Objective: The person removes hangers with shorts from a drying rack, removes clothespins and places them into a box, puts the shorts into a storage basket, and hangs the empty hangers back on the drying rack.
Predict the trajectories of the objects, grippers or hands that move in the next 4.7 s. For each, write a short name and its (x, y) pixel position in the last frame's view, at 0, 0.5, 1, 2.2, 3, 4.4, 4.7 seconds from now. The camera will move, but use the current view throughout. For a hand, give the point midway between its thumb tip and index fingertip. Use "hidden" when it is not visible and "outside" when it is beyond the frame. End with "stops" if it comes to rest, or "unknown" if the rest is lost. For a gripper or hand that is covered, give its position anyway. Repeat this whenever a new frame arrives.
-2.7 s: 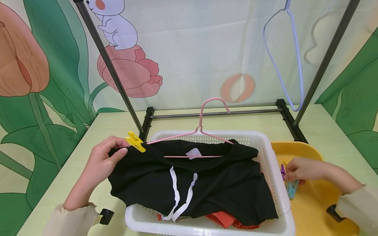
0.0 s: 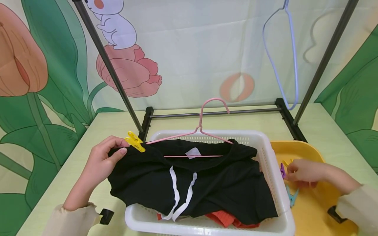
right hand: (272, 174) (270, 162) (264, 154) (239, 149) (216, 145) (181, 149) (174, 148)

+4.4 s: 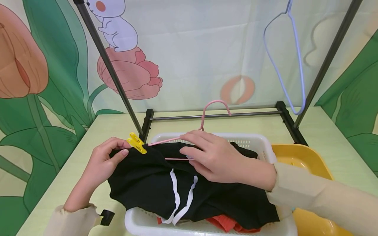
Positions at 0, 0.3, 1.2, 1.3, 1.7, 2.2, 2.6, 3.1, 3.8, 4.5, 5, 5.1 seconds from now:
pink hanger: hidden (201, 136) (202, 137) (202, 138) (201, 138) (203, 139) (203, 140) (204, 142) (206, 143) stops
right hand: (182, 151) (175, 151) (151, 145) (148, 143) (139, 141) (136, 143) (134, 141) (132, 141) (134, 143) (138, 137) stops

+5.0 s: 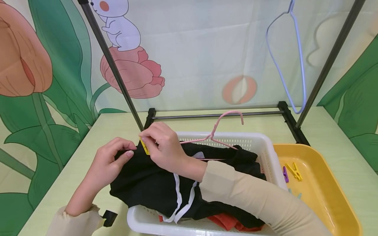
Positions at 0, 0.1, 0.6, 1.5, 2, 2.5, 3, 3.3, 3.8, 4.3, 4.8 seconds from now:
yellow clothespin: (145, 146) (145, 146) (145, 143) (146, 141) (145, 143) (146, 141) (149, 138) (156, 127) (152, 133) (154, 140) (171, 149)
right hand: (142, 136) (142, 135) (142, 132) (145, 130) (142, 134) (144, 131) (152, 125) (159, 116) (152, 127) (152, 144) (165, 152)

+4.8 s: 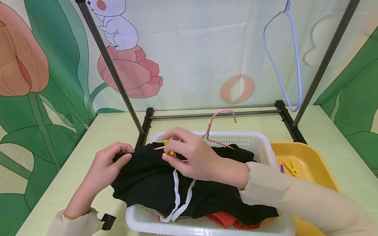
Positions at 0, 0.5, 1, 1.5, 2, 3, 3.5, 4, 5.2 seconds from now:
yellow clothespin: (169, 148) (192, 151) (216, 141) (239, 135) (256, 136) (276, 145) (284, 146) (286, 149) hidden
right hand: (164, 151) (182, 154) (203, 145) (224, 138) (236, 135) (253, 141) (263, 144) (266, 147) (271, 159)

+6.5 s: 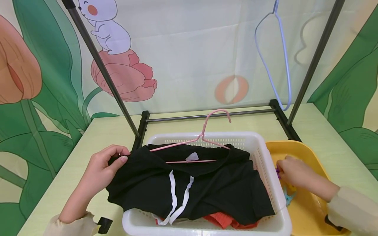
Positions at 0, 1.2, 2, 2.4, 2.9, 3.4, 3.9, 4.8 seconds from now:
pink hanger: hidden (200, 141) (201, 142) (201, 142) (201, 142) (201, 142) (197, 138) (194, 135)
right hand: (264, 168) (262, 169) (263, 159) (259, 149) (251, 143) (240, 145) (231, 144) (224, 140)

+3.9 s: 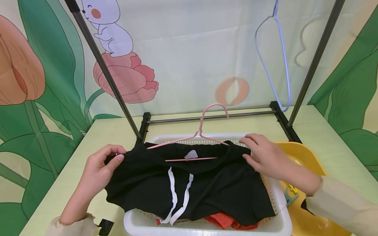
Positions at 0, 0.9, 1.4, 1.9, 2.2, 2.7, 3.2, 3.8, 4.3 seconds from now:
pink hanger: (198, 139) (195, 136) (191, 134) (188, 131) (186, 130) (189, 130) (191, 129) (188, 129) (190, 126)
left hand: (128, 150) (121, 149) (120, 150) (122, 148) (127, 147) (134, 145) (143, 140) (159, 134) (165, 128)
right hand: (231, 145) (225, 141) (224, 141) (226, 135) (228, 134) (230, 135) stops

